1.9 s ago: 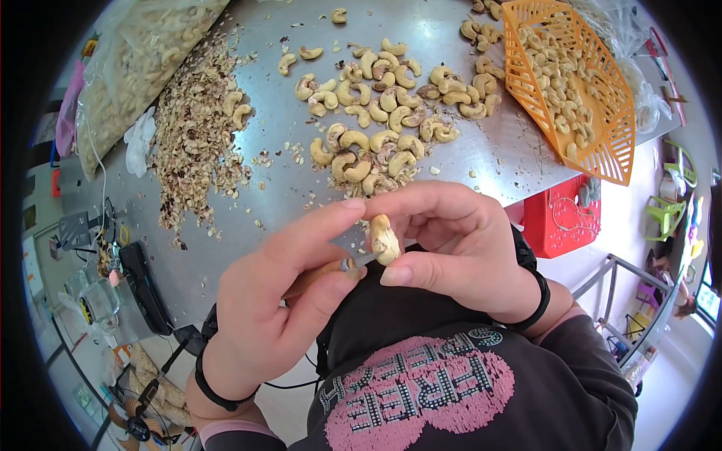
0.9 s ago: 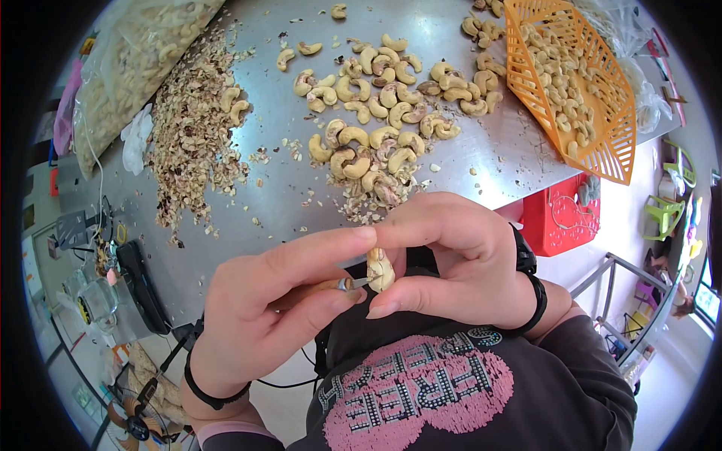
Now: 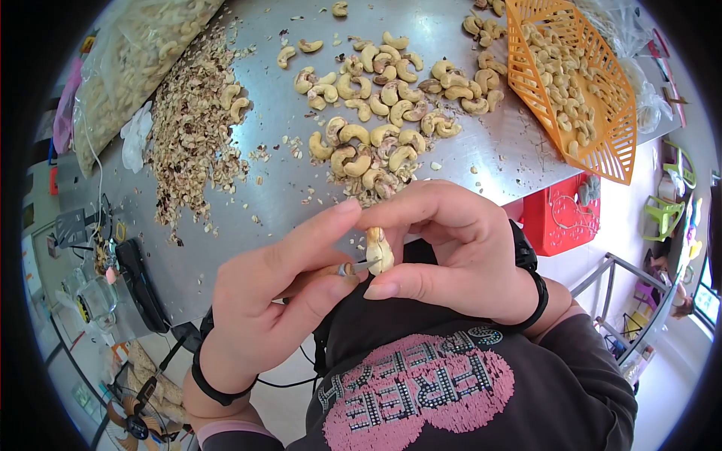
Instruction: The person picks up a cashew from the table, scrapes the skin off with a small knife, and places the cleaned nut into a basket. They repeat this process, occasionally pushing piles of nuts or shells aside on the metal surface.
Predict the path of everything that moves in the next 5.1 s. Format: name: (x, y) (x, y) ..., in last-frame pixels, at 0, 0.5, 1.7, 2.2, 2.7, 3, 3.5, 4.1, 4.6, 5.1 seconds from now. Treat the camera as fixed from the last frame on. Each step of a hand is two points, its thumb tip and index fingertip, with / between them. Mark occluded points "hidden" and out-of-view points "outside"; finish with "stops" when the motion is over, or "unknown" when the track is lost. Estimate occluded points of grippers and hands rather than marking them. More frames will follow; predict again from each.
small wooden-handled knife: (343, 269) (344, 280) hidden (347, 253) (349, 243) (349, 255) (349, 274) (345, 237) (348, 239) (342, 222)
pale cashew with brown tip: (378, 251) (377, 272) (379, 249) (379, 246) (378, 246) (376, 252) (382, 256) (378, 259) (391, 211) (383, 207)
left hand: (340, 281)/(344, 206) (338, 300)/(362, 224) (332, 262)/(360, 223) (341, 261)/(357, 216) (338, 257)/(357, 219) (335, 259)/(353, 217) (348, 289)/(368, 229) (326, 260)/(341, 221) (341, 253)/(356, 198) (337, 238)/(347, 186)
right hand: (379, 291)/(371, 222) (376, 309)/(378, 261) (363, 285)/(365, 234) (364, 282)/(366, 230) (364, 289)/(366, 230) (367, 294)/(366, 234) (371, 304)/(370, 238) (377, 313)/(366, 257) (422, 187)/(366, 204) (411, 187)/(372, 212)

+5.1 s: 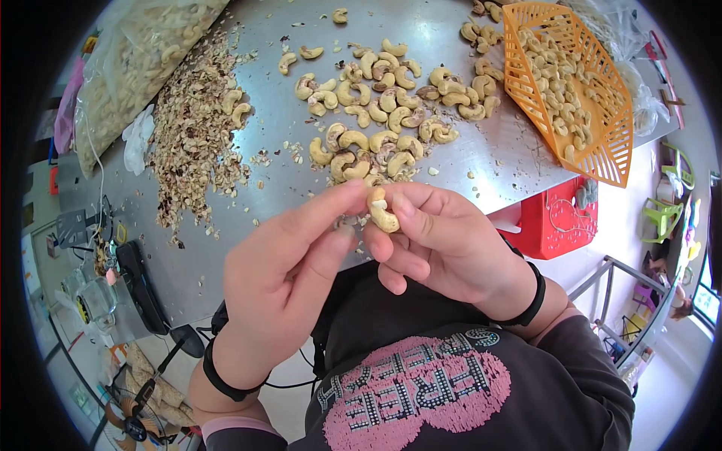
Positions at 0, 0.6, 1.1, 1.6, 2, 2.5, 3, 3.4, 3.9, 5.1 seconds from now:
small wooden-handled knife: (342, 225) (336, 222) (331, 218) (345, 261) (363, 330) (366, 345) (362, 338) (358, 340) (328, 301) (313, 205)
pale cashew with brown tip: (381, 211) (385, 207) (381, 210) (395, 260) (423, 317) (425, 338) (428, 341) (433, 341) (422, 312) (424, 193)
left hand: (336, 241)/(346, 191) (321, 226)/(335, 185) (354, 235)/(343, 197) (376, 269)/(369, 254) (408, 326)/(407, 310) (403, 349)/(399, 334) (398, 338)/(391, 329) (394, 341)/(388, 330) (360, 303)/(357, 295) (344, 195)/(341, 193)
right hand: (408, 192)/(370, 216) (409, 194)/(365, 200) (396, 215)/(371, 201) (405, 286)/(379, 250) (423, 342)/(402, 300) (424, 361)/(408, 323) (427, 363)/(407, 327) (431, 367)/(412, 327) (420, 334)/(402, 300) (425, 213)/(406, 166)

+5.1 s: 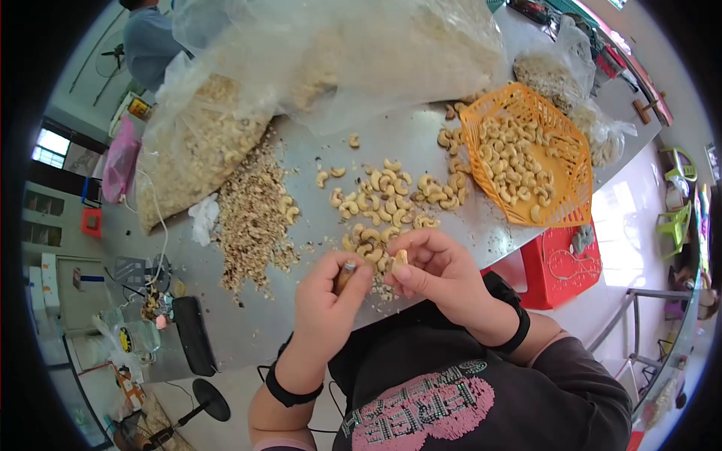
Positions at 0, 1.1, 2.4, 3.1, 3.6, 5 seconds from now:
small wooden-handled knife: (346, 272) (371, 269) (373, 280) (367, 272) hidden (354, 240)
pale cashew with brown tip: (400, 260) (389, 253) (385, 261) (382, 264) (520, 143) hidden
left hand: (363, 266)/(361, 265) (372, 275)/(375, 234) (374, 291)/(373, 244) (364, 280)/(372, 246) (331, 264)/(342, 239) (366, 247)/(362, 234)
right hand: (400, 270)/(392, 248) (409, 239)/(381, 242) (397, 254)/(383, 247) (396, 259)/(380, 249) (521, 148)/(514, 135) (400, 247)/(399, 233)

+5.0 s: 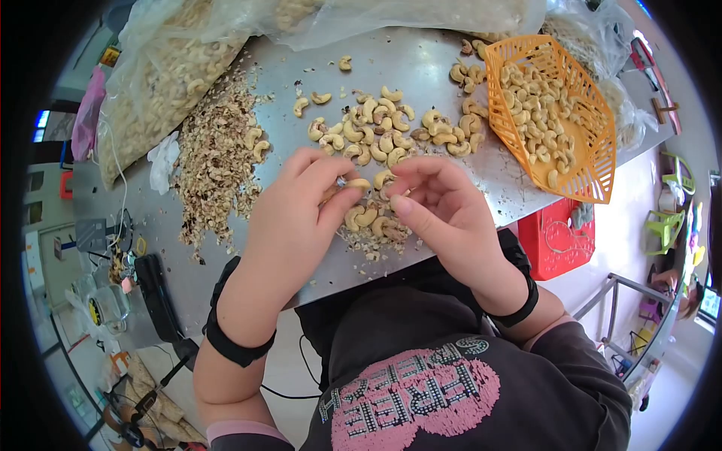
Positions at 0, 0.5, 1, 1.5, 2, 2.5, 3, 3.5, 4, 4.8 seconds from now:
small wooden-handled knife: (337, 185) (335, 223) (334, 226) (333, 230) (330, 230) (330, 217) (331, 209) (338, 224) (326, 212) (352, 245)
plump pale cashew: (358, 184) (376, 217) (383, 218) (371, 238) (398, 212) hidden hidden hidden hidden hidden
cashew with dark patch: hidden hidden hidden hidden hidden hidden (346, 208) (357, 211) (352, 207) (383, 221)
left hand: (353, 195)/(349, 177) (349, 240)/(355, 199) (347, 244)/(369, 201) (362, 251)/(361, 214) (364, 258)/(357, 215) (354, 226)/(352, 196) (332, 223)/(329, 195) (350, 230)/(335, 202) (349, 221)/(333, 195) (349, 254)/(353, 205)
right hand: (401, 199)/(399, 179) (403, 219)/(393, 208) (401, 233)/(397, 208) (388, 260)/(383, 228) (417, 218)/(413, 191) (490, 165)/(497, 136) (397, 222)/(396, 204) (365, 230)/(364, 200) (366, 226)/(365, 196) (403, 207)/(381, 230)

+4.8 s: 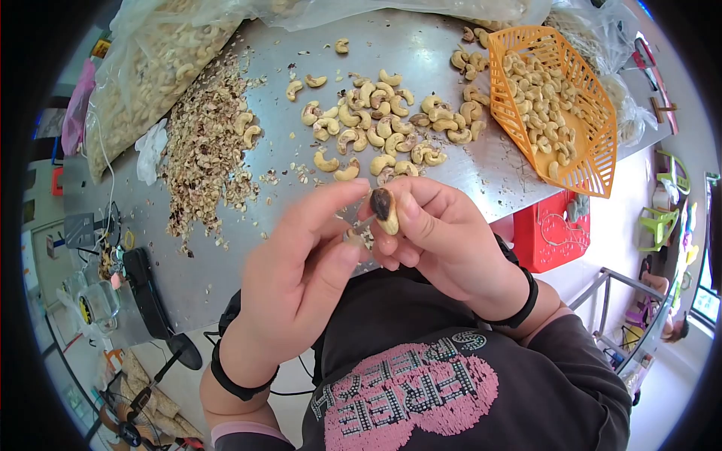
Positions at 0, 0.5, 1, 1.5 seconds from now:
small wooden-handled knife: (350, 236) (350, 244) (349, 255) (344, 241)
cashew with dark patch: (385, 210) (375, 217) (361, 225) (352, 221)
left hand: (347, 246)/(352, 191) (351, 255)/(353, 190) (351, 267)/(355, 197) (344, 249)/(354, 206)
right hand: (408, 195)/(382, 219) (395, 224)/(379, 229) (380, 238)/(374, 240) (360, 235)/(359, 234)

